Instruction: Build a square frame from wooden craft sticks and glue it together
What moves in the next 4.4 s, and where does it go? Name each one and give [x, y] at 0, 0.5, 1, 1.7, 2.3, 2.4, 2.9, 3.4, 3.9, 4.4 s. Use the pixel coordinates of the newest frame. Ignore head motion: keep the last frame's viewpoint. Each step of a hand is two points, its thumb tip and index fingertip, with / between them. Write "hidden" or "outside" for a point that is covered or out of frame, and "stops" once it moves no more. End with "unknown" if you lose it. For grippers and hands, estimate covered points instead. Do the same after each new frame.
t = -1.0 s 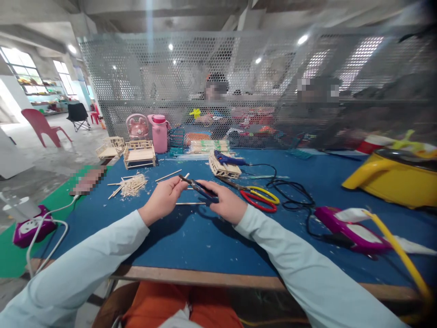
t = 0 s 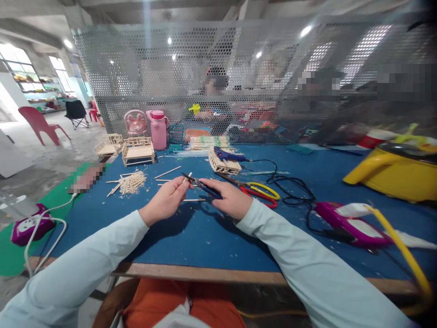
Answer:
blue-handled cutting pliers: [202, 186] [196, 179] [228, 184] [218, 193] stops
red and yellow scissors: [255, 191] [255, 191] [255, 191] [255, 191] [256, 187] [261, 187] [230, 145] [205, 169] [199, 178] [220, 169]
pair of short wooden sticks: [187, 179] [183, 175] [173, 181] [178, 180] [177, 176] [177, 177] [186, 180] [193, 195] [192, 199] [201, 186]
left hand: [189, 180]/[192, 190] [184, 174]/[179, 190] [177, 173]/[179, 174] [182, 180]/[184, 180] [184, 177]/[183, 180] [185, 176]/[185, 179] [194, 181]/[193, 181] [201, 198]/[203, 197] [203, 199]/[204, 201] [202, 201]/[206, 200]
right hand: [214, 202]/[194, 182] [204, 193]/[195, 171] [239, 197]/[229, 182] [242, 176]/[238, 175] [269, 191]/[252, 180] [276, 191]/[259, 182] [215, 155]/[223, 150] [196, 178]/[204, 166] [192, 191]/[200, 172] [205, 176]/[215, 168]

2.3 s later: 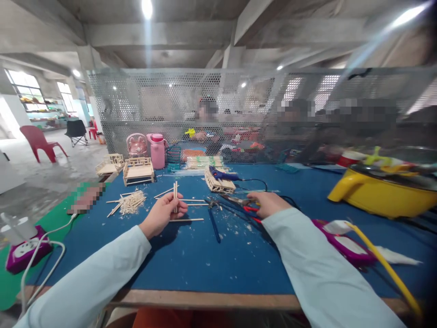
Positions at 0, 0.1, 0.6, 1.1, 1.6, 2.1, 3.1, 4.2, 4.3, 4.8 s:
red and yellow scissors: [247, 207] [251, 207] [220, 177] [202, 195] [198, 201] [213, 195] [205, 200] [198, 212] [199, 212] [202, 217]
pair of short wooden sticks: [175, 196] [176, 197] [184, 201] [191, 215] [191, 219] [199, 207] [189, 203] [181, 205] stops
left hand: [182, 197]/[181, 200] [183, 196]/[183, 199] [192, 201]/[191, 201] [199, 218]/[201, 217] [200, 219]/[202, 221] [200, 221]/[203, 220] [197, 209]/[195, 214] [189, 210]/[186, 215] [189, 210]/[187, 216] [190, 212]/[183, 220]
right hand: [261, 210]/[245, 200] [267, 211]/[251, 202] [210, 177]/[216, 172] [193, 199]/[200, 187] [190, 211]/[197, 193] [202, 197]/[210, 189] [193, 204]/[198, 191] [205, 223]/[194, 201] [206, 223]/[191, 203] [207, 219]/[194, 211]

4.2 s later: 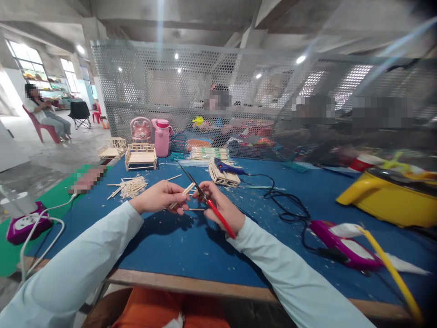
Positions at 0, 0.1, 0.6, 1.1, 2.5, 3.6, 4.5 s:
red and yellow scissors: [207, 200] [208, 201] [209, 205] [215, 192] [209, 206] [211, 204] [206, 200]
pair of short wooden sticks: [185, 193] [185, 193] [185, 194] [184, 194] [186, 194] [188, 196] [182, 184]
left hand: [193, 198]/[189, 203] [193, 199]/[189, 204] [193, 201]/[185, 208] [193, 199]/[189, 204] [192, 199]/[196, 197] [192, 204]/[191, 206] [187, 177]/[184, 179]
right hand: [208, 213]/[198, 191] [208, 213]/[195, 192] [210, 209]/[197, 200] [211, 201]/[202, 188] [195, 209]/[190, 197] [196, 209]/[200, 202] [187, 194]/[194, 187]

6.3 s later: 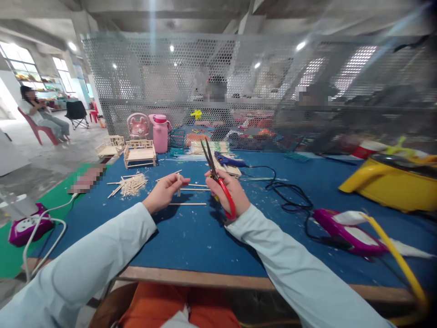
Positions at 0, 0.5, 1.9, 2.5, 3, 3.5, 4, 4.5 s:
red and yellow scissors: [218, 182] [215, 187] [217, 196] [217, 199] [216, 199] [209, 200] stops
pair of short wooden sticks: [178, 183] [181, 184] [184, 192] stops
left hand: [188, 181]/[185, 185] [189, 190]/[187, 192] [193, 199]/[196, 190] [192, 201]/[197, 191] [191, 201]/[197, 190] [187, 199]/[193, 196] [183, 195]/[195, 193] [183, 197]/[192, 200]
right hand: [204, 179]/[205, 178] [199, 186]/[203, 182] [201, 201]/[203, 194] [204, 208]/[199, 198] [200, 203]/[201, 201] [194, 207]/[197, 196] [207, 205]/[194, 189] [207, 202]/[197, 194]

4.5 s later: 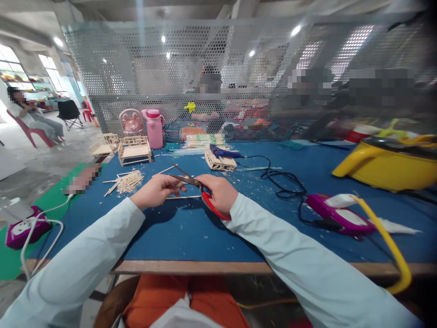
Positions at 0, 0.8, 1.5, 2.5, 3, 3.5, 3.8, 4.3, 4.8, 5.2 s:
red and yellow scissors: [204, 192] [204, 190] [248, 198] [273, 197] stops
pair of short wooden sticks: [180, 186] [181, 186] [174, 182] [186, 209] [180, 209] stops
left hand: [179, 191]/[188, 193] [183, 193]/[191, 186] [171, 189]/[179, 186] [186, 207]/[190, 203] [157, 174]/[157, 169] [153, 172]/[157, 167] [155, 173]/[159, 171] [157, 173]/[160, 170] [163, 171]/[163, 171] [162, 169]/[164, 165]
right hand: [203, 194]/[192, 187] [205, 197]/[191, 181] [250, 201]/[244, 193] [223, 199]/[226, 208] [220, 192]/[218, 195] [221, 193]/[220, 196] [221, 196]/[219, 199] [222, 191]/[224, 200] [185, 198]/[184, 201] [193, 195]/[192, 199]

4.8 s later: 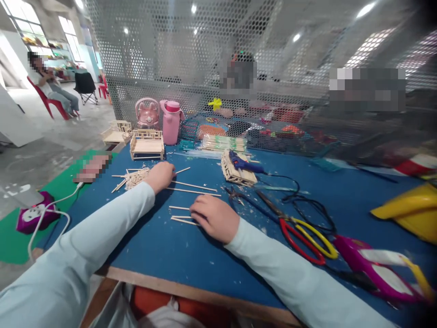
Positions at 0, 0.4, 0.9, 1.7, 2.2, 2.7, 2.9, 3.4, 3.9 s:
pair of short wooden sticks: [183, 220] [183, 220] [184, 221] [191, 205] [193, 220] [199, 228] [194, 241] [190, 226] [195, 227]
thin wooden stick: [182, 170] [179, 169] [165, 227] [176, 226] [172, 229] [182, 207] [191, 215] [202, 210] [202, 210]
thin wooden stick: [182, 209] [191, 207] [211, 194] stops
left hand: [175, 174]/[174, 173] [173, 171]/[176, 166] [163, 229]/[168, 206] [179, 219]/[179, 193] [173, 214]/[179, 188] [177, 208]/[188, 187] [186, 213]/[204, 197] [200, 198]/[210, 192] [171, 196]/[173, 193]
right hand: [195, 213]/[192, 215] [203, 208]/[201, 212] [187, 227]/[189, 222] [198, 206]/[198, 209] [204, 216]/[203, 221] [210, 226]/[208, 230] [206, 236]/[204, 239] [199, 225]/[199, 229] [218, 201]/[217, 206]

